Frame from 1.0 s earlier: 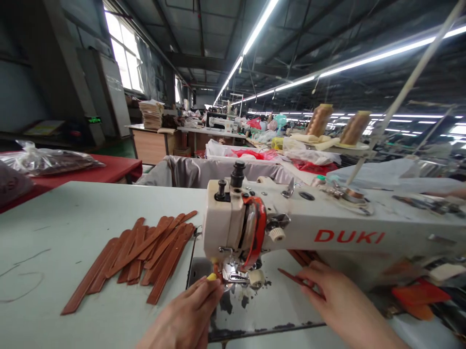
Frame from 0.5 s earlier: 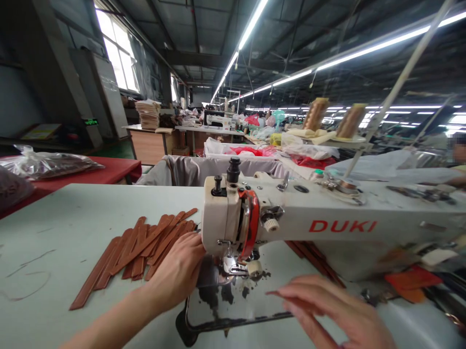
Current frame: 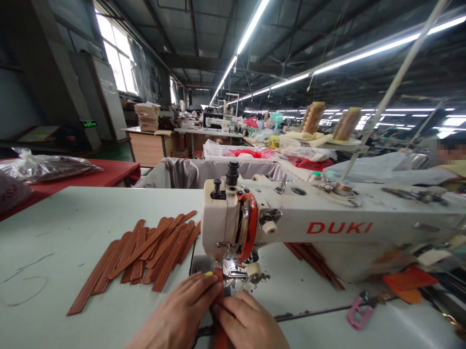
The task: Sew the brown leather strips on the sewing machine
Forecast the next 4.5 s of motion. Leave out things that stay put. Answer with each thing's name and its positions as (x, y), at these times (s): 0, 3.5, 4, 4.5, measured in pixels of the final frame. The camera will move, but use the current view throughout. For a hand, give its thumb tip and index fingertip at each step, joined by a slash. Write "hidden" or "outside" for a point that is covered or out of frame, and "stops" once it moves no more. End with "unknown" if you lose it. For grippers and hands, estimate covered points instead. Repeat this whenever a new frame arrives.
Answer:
brown leather strip: (220, 315) (220, 308) (220, 303) (217, 270)
left hand: (198, 303)/(222, 280) (203, 316)/(228, 290) (206, 311)/(233, 287) (202, 313)/(228, 285)

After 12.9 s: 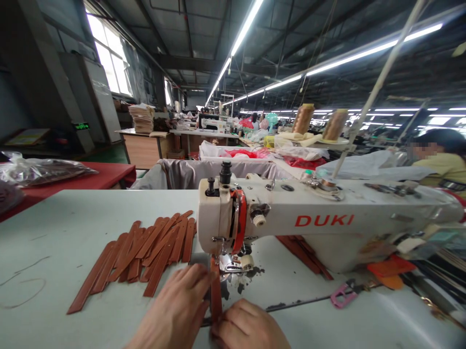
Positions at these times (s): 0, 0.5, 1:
brown leather strip: (216, 293) (217, 298) (215, 266)
left hand: (201, 295)/(217, 281) (206, 299)/(228, 275) (203, 297)/(227, 278)
right hand: (218, 322)/(217, 334) (255, 272)/(247, 269) (286, 239)/(283, 237)

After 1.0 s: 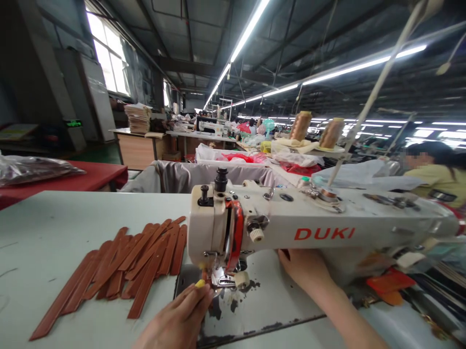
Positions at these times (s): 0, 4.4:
brown leather strip: (206, 281) (173, 252)
left hand: (191, 319)/(219, 296) (184, 345)/(209, 320)
right hand: (283, 249)/(280, 247) outside

